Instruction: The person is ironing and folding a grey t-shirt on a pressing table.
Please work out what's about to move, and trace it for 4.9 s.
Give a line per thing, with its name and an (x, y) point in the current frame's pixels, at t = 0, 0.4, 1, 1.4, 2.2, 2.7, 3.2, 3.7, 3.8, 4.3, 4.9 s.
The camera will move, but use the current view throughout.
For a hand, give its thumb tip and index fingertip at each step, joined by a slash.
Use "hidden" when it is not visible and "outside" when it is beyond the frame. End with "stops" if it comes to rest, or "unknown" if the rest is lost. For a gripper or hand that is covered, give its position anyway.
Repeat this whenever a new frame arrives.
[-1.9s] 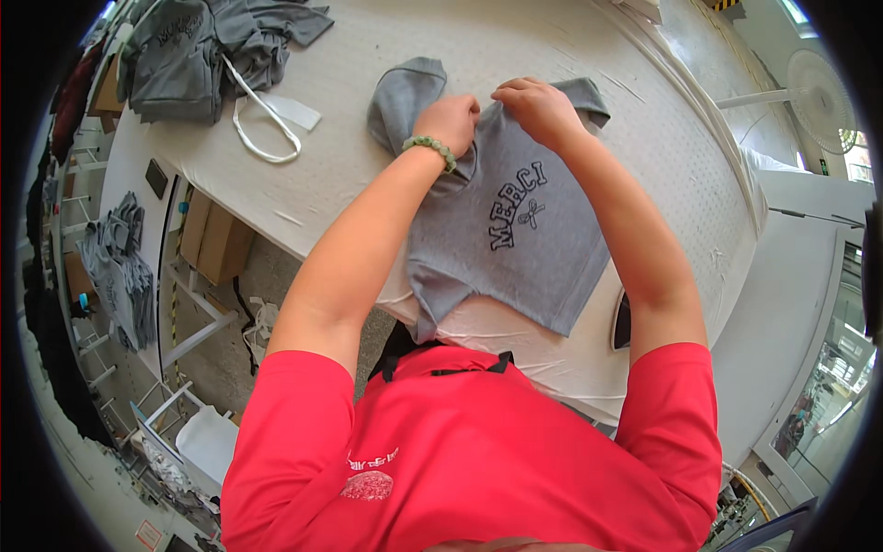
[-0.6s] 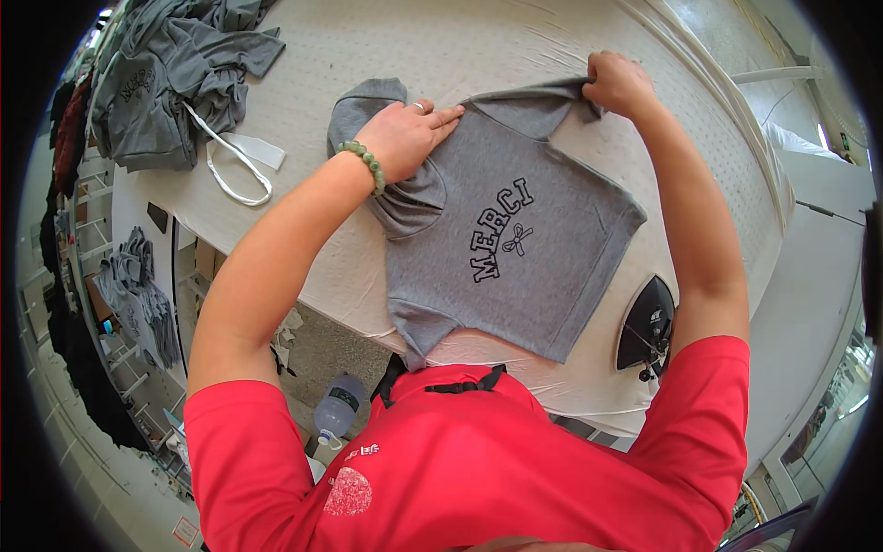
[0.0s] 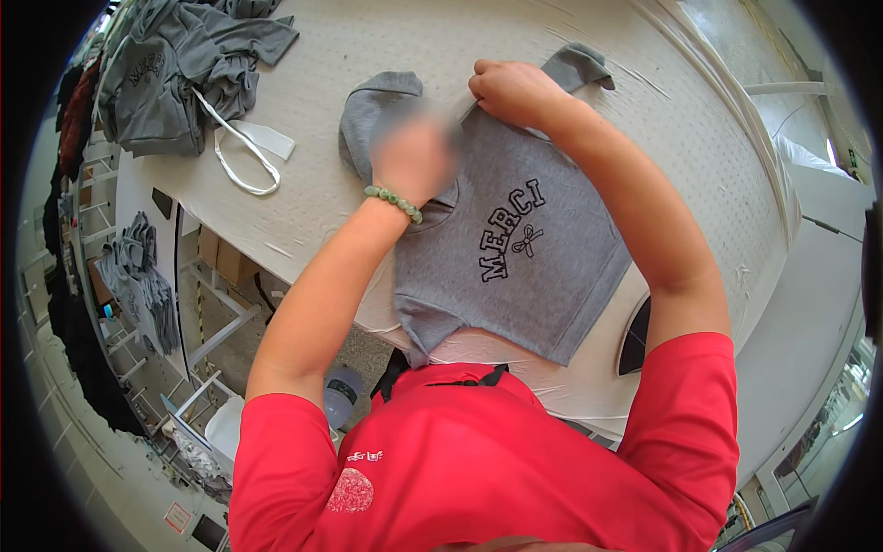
black steam iron with wooden handle: (635, 339) (635, 339) (635, 339) (635, 339) (635, 339) (635, 339) (635, 339) (635, 339) (635, 339) (635, 339) (655, 333)
left hand: (443, 149)/(439, 137) (439, 146)/(435, 145) (442, 145)/(433, 147) (436, 145)/(424, 141) (443, 144)/(429, 143) (438, 138)/(478, 109) (432, 138)/(481, 105) (459, 127)/(496, 108) (459, 125)/(492, 107) (461, 127)/(493, 109) (452, 125)/(483, 104)
right hand: (485, 97)/(483, 94) (495, 102)/(493, 97) (491, 98)/(491, 97) (488, 98)/(487, 93) (464, 160)/(470, 126) (472, 179)/(490, 129) (637, 267)/(665, 241) (571, 92)/(551, 71) (572, 71)/(560, 56) (560, 86)/(557, 56) (669, 331)/(679, 336)

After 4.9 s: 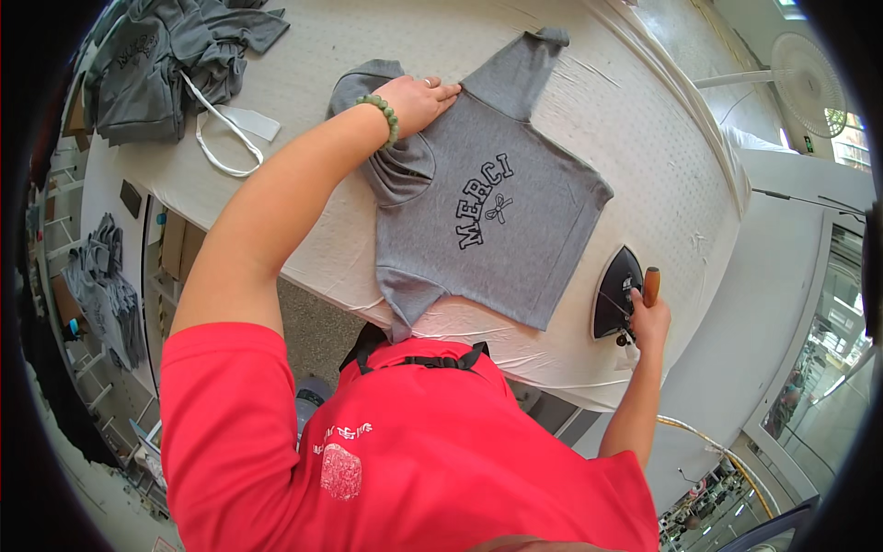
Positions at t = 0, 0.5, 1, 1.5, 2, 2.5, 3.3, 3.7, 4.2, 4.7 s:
grey MERCI hooded shirt: (481, 200) (478, 208) (469, 206) (460, 215) (489, 200) (493, 247) (460, 221) (455, 224) (441, 231) (493, 202)
black steam iron with wooden handle: (621, 293) (491, 122) (424, 130) (486, 205) (367, 279) (370, 299) (487, 276) (482, 273) (461, 272) (408, 295)
left hand: (423, 113)/(451, 95) (428, 115)/(444, 100) (384, 243)/(388, 219) (388, 290)/(374, 269) (408, 323)/(400, 326) (410, 326)/(411, 328) (393, 248)/(386, 252) (390, 249)/(379, 249) (395, 255)/(381, 257) (387, 329)/(383, 328)
right hand: (634, 292)/(643, 297) (508, 112)/(528, 119) (437, 116)/(462, 115) (519, 172)/(542, 171) (398, 237)/(418, 218) (391, 247)/(402, 224) (512, 221)/(522, 207) (510, 222)/(519, 208) (492, 222)/(502, 207) (411, 265)/(428, 250)

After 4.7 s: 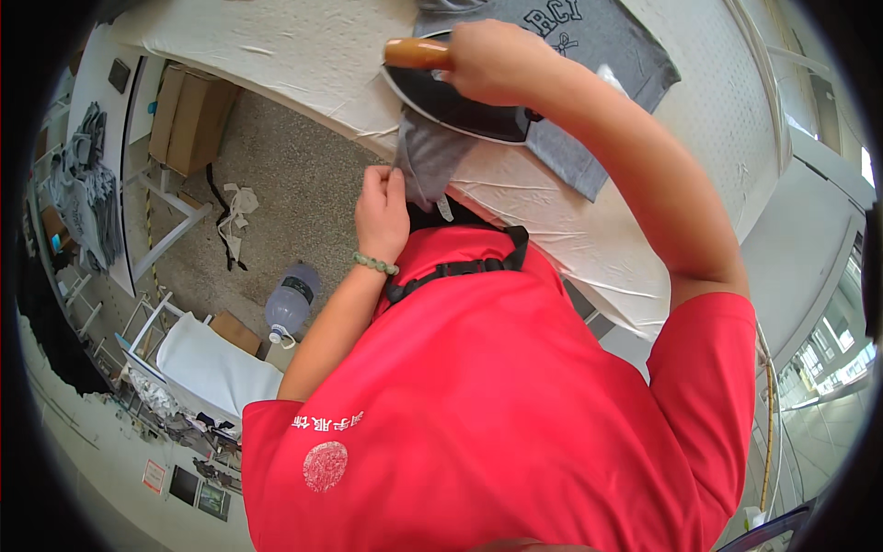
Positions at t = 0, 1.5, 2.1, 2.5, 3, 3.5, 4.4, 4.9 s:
grey MERCI hooded shirt: (559, 41) (545, 37) (522, 52) (512, 71) (512, 71) (529, 52) (547, 49) (542, 51)
black steam iron with wooden handle: (453, 91) (626, 100) (631, 20) (670, 99) (617, 190) (642, 215) (585, 145) (601, 143)
left hand: (401, 172)/(395, 174) (653, 71)/(666, 70) outside (624, 36)/(648, 36) (629, 88)/(658, 75) (643, 95)/(661, 101) (627, 98)/(641, 103) (615, 91)/(621, 98)
right hand: (452, 82)/(473, 73) (622, 126)/(639, 111) (634, 33)/(646, 32) (685, 93)/(686, 112) (627, 202)/(639, 202) (651, 223)/(665, 225) (554, 161)/(601, 149) (574, 160)/(615, 155)

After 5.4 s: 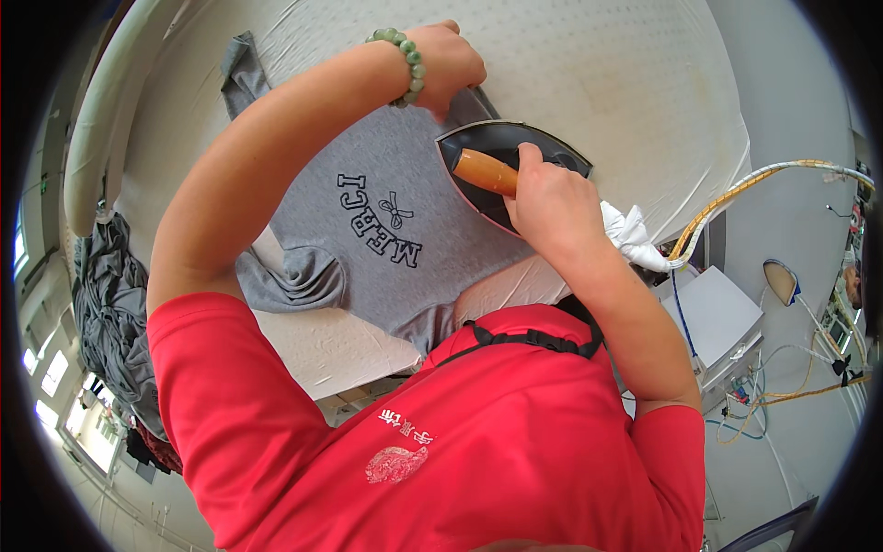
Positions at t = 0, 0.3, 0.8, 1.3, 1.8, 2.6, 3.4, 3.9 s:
grey MERCI hooded shirt: (395, 204) (395, 202) (385, 205) (385, 205) (390, 215) (418, 207) (383, 194) (398, 233)
black steam iron with wooden handle: (508, 171) (508, 162) (473, 109) (585, 90) (591, 114) (543, 116) (551, 156) (623, 162)
left hand: (447, 105)/(456, 84) (441, 91)/(453, 68) (434, 36)/(418, 21) (499, 124)/(487, 112) (422, 124)/(405, 121) (426, 62)/(418, 51) (375, 315)/(375, 318) (401, 345)/(409, 333)
right hand: (513, 193)/(531, 157) (511, 178)/(529, 143) (489, 101)/(514, 90) (596, 57)/(610, 62) (578, 80)/(595, 75) (518, 134)/(540, 102) (520, 147)/(523, 118) (547, 90)/(532, 51)

